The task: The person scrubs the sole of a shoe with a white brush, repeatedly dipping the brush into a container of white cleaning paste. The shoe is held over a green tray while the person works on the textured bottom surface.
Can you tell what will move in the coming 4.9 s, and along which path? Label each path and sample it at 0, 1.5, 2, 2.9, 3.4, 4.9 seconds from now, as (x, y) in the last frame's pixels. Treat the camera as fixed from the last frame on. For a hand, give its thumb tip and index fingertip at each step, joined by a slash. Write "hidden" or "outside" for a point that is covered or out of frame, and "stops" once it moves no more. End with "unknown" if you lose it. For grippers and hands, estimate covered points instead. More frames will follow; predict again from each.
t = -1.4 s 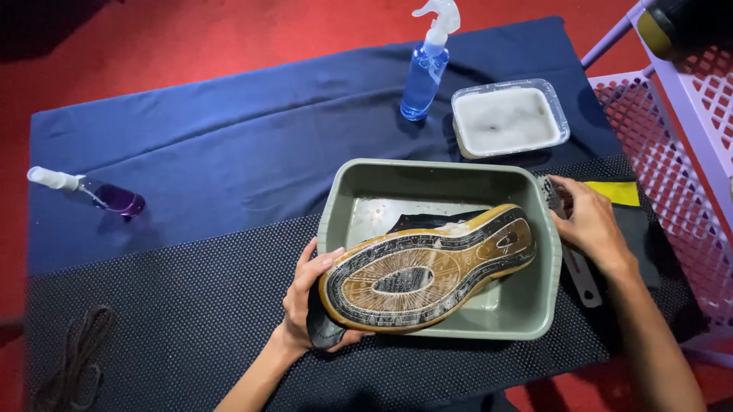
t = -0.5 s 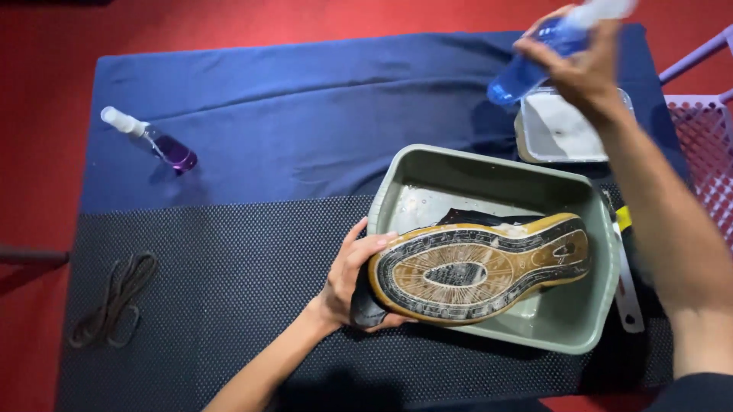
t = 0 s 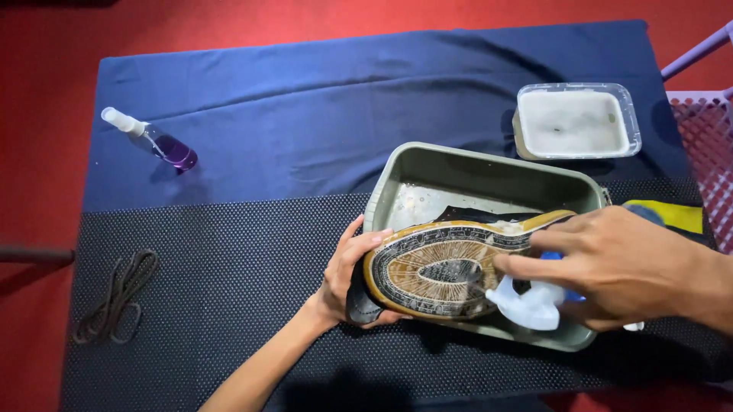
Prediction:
black shoe with tan sole: (467, 269) (473, 268) (473, 268) (455, 276) stops
blue spray bottle: (543, 292) (512, 61) stops
white brush with orange stripe: (633, 324) (633, 324) (677, 211) (510, 169) (466, 181) (468, 153)
right hand: (562, 306)/(500, 261) (629, 234)/(645, 195) (671, 238)/(684, 206) (454, 217)/(442, 228) (415, 264)/(409, 284) (415, 236)/(395, 249)

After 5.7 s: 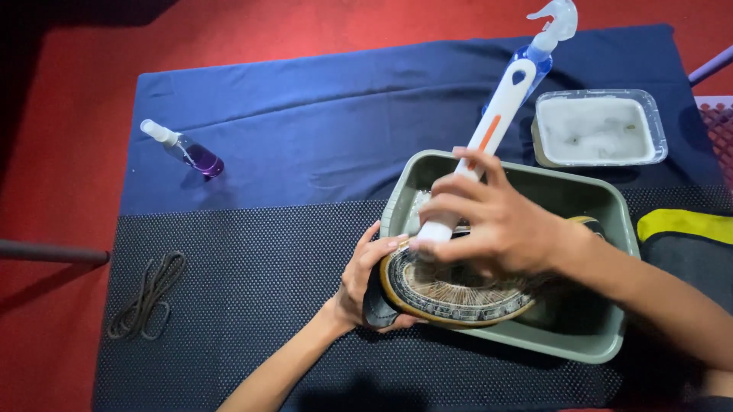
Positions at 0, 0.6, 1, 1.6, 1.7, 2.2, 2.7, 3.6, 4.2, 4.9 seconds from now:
white brush with orange stripe: (476, 154) (489, 158) (490, 199) (511, 201) (523, 182) (506, 202) (503, 175) (453, 216) (502, 202) (555, 170)
right hand: (451, 252)/(416, 250) (462, 232)/(426, 245) (448, 299)/(443, 307) (474, 302)/(455, 304) (520, 295)/(459, 272) (469, 305)/(445, 302) (445, 259)/(427, 269) (419, 312)/(416, 325) (495, 311)/(452, 305) (524, 244)/(476, 245)

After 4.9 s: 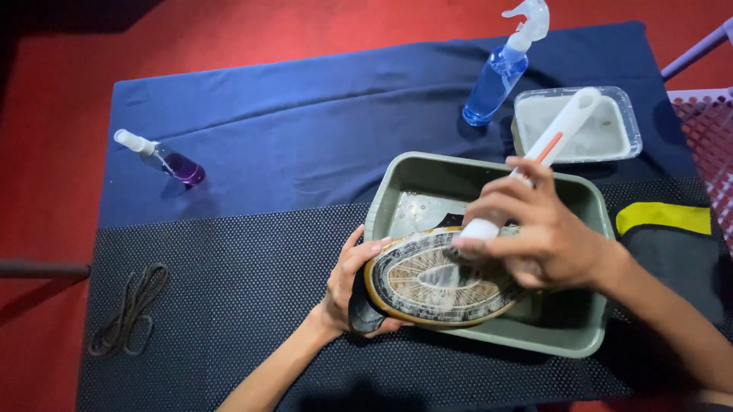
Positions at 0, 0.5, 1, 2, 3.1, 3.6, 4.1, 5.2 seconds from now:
white brush with orange stripe: (531, 169) (538, 206) (536, 222) (572, 181) (576, 191) (575, 199) (584, 190) (571, 199)
right hand: (505, 244)/(458, 246) (534, 323)/(468, 294) (477, 312)/(476, 320) (535, 255)/(505, 264) (541, 258)/(521, 281) (548, 275)/(525, 295) (548, 263)/(526, 282) (538, 285)/(528, 296)

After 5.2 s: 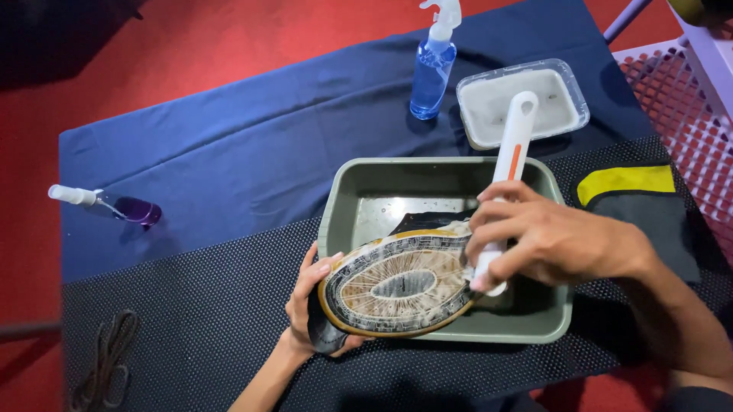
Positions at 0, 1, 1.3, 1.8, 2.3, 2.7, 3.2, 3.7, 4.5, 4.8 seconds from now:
white brush with orange stripe: (506, 189) (499, 177) (495, 184) (491, 187) (496, 184) (507, 186) (515, 189) (524, 189) (506, 217) (527, 212)
right hand: (487, 280)/(478, 293) (461, 249)/(429, 256) (471, 279)/(423, 272) (444, 273)/(414, 271) (459, 285)/(447, 286) (485, 268)/(466, 283) (485, 272)/(467, 291) (506, 266)/(469, 290) (474, 316)/(451, 321) (486, 287)/(453, 301)

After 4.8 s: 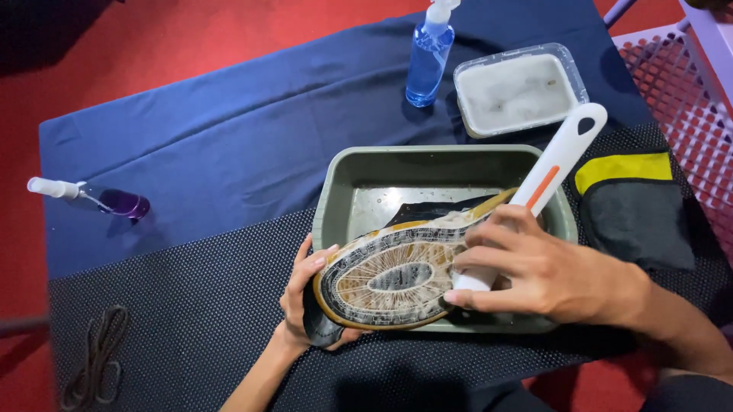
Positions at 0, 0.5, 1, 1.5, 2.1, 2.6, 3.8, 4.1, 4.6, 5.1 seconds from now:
white brush with orange stripe: (528, 204) (556, 234) (563, 225) (536, 258) (535, 267) (548, 247) (589, 228) (578, 222) (559, 210) (526, 199)
right hand: (485, 280)/(451, 296) (493, 296)/(470, 277) (511, 296)/(476, 272) (457, 324)/(440, 315) (457, 327)/(439, 313) (487, 307)/(464, 289) (503, 252)/(484, 242) (495, 259)/(474, 252) (459, 253)/(451, 236) (448, 247)/(420, 237)

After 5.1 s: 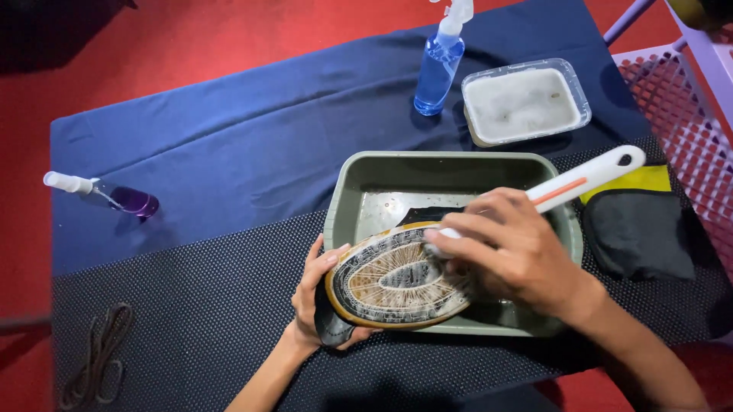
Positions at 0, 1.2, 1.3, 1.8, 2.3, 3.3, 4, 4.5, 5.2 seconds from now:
black shoe with tan sole: (426, 272) (417, 275) (444, 251) (447, 246) (423, 274) (437, 254) (421, 261) stops
white brush with orange stripe: (538, 198) (437, 190) (409, 206) (377, 190) (381, 181) (416, 213) (441, 217) (456, 211) (457, 227)
right hand: (461, 244)/(434, 234) (364, 267)/(346, 255) (336, 297)/(323, 291) (330, 300)/(317, 296) (340, 274)/(315, 278) (365, 322)/(347, 318) (399, 317)/(370, 318) (403, 309)/(376, 302) (413, 324)/(385, 328)

